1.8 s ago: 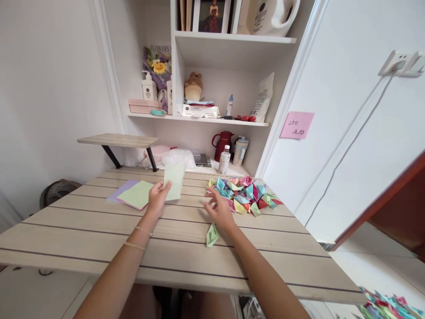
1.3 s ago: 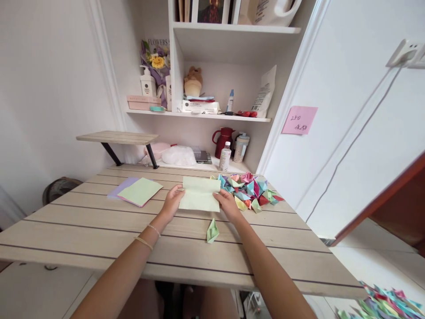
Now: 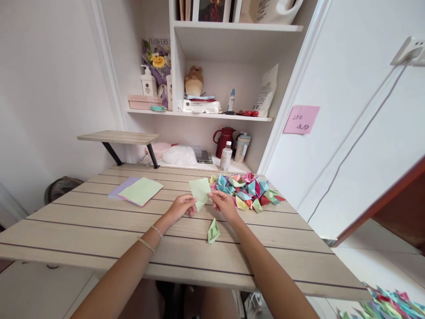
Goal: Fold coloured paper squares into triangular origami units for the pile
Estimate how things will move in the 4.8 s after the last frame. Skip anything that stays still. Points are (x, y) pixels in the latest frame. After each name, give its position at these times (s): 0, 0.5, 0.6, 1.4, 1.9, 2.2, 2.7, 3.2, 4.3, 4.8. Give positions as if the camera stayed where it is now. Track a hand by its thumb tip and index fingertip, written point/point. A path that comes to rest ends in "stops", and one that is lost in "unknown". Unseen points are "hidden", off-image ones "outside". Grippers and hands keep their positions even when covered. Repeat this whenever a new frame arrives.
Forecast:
light green paper square: (201, 192) (202, 195) (200, 198) (202, 199) (202, 200) (202, 200) (202, 202) (197, 202) (203, 203) (201, 201)
left hand: (198, 201)/(198, 205) (196, 199)/(200, 193) (196, 198)/(199, 190) (203, 209)/(202, 193) (202, 206)/(205, 195) (201, 204)/(203, 193) (199, 206)/(202, 191) (197, 204)/(192, 187) (197, 205)/(202, 195) (197, 201)/(197, 197)
right hand: (210, 195)/(208, 196) (207, 199)/(210, 195) (207, 200)/(209, 195) (205, 200)/(207, 194) (205, 200)/(207, 191) (206, 200)/(208, 191) (205, 204)/(205, 192) (201, 210)/(196, 195) (208, 203)/(205, 195) (210, 203)/(207, 199)

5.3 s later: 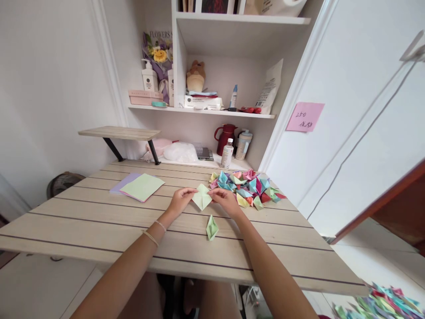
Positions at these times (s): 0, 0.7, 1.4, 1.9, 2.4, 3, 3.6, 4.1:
left hand: (197, 195)/(197, 192) (200, 197)/(201, 193) (201, 199)/(202, 194) (202, 204)/(206, 195) (199, 198)/(197, 189) (199, 200)/(196, 193) (199, 196)/(200, 193) (201, 198)/(200, 198)
right hand: (211, 197)/(208, 194) (205, 199)/(201, 196) (203, 204)/(200, 199) (207, 204)/(203, 197) (207, 199)/(203, 192) (206, 201)/(201, 195) (209, 195)/(206, 194) (206, 199)/(202, 196)

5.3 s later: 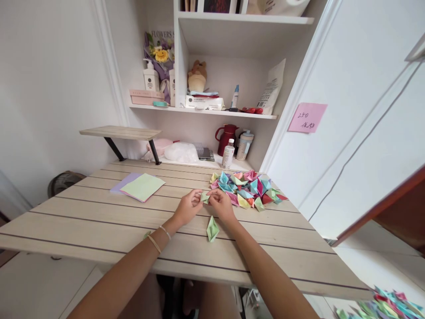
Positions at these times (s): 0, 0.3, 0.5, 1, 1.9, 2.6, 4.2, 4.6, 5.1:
light green paper square: (205, 197) (204, 197) (204, 197) (202, 205) (204, 198) (204, 199) hidden hidden hidden
light green paper square: (143, 187) (143, 187) (143, 187) (143, 187) (143, 187) (143, 187) (144, 182) (143, 180) (174, 174)
left hand: (204, 203)/(204, 194) (203, 200)/(201, 195) (202, 200)/(200, 197) (201, 204)/(201, 199) (204, 204)/(202, 192) (201, 197)/(202, 191) (157, 191)/(150, 190) (154, 188)/(151, 189) (175, 184)/(178, 184)

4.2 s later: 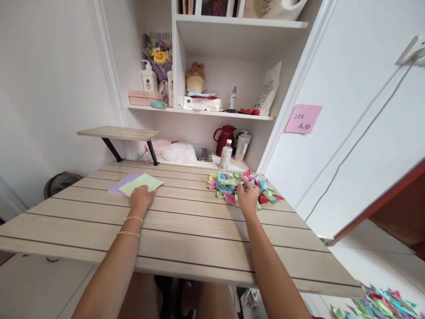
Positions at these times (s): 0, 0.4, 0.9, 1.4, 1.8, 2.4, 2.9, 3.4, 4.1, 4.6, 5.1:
light green paper square: (141, 183) (141, 181) (171, 175) (202, 201) (197, 196) (196, 190) (197, 186) (194, 192) (196, 185) (199, 192) (197, 187)
left hand: (155, 191)/(148, 191) (152, 189)/(149, 190) (173, 184)/(176, 184) (198, 208)/(197, 209) (190, 197)/(189, 200) (186, 190)/(181, 188) (194, 194)/(193, 189) (192, 194)/(191, 192) (194, 194)/(186, 183) (196, 196)/(197, 192) (195, 194)/(194, 189)

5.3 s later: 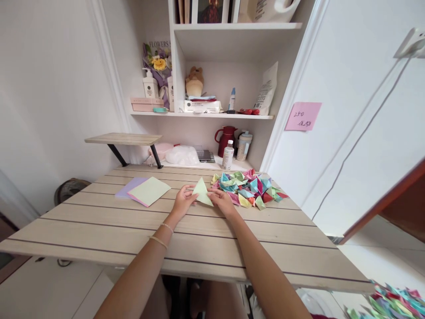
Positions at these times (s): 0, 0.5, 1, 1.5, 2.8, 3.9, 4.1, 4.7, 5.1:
light green paper square: (202, 192) (205, 194) (206, 197) (203, 204) (206, 194) (201, 197) (202, 199) stops
left hand: (199, 195)/(195, 187) (200, 197)/(201, 196) (200, 197)/(202, 196) (200, 197)/(202, 194) (200, 198)/(199, 196) (202, 200)/(200, 193) (202, 200)/(201, 197) stops
right hand: (209, 195)/(207, 193) (210, 194)/(207, 198) (208, 198)/(207, 193) (210, 201)/(205, 197) (212, 193)/(214, 192) (209, 198)/(206, 194) (208, 198)/(206, 196) (206, 203)/(204, 201) (206, 202)/(204, 201)

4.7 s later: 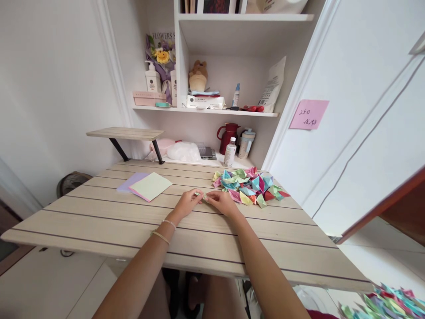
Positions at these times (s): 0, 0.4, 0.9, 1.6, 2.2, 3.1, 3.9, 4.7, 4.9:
left hand: (204, 198)/(204, 197) (204, 196)/(204, 196) (205, 200)/(205, 191) (202, 192)/(203, 193) (200, 191)/(200, 190) (205, 198)/(206, 193) (205, 197)/(204, 192) (204, 195)/(204, 197) (201, 191)/(201, 194)

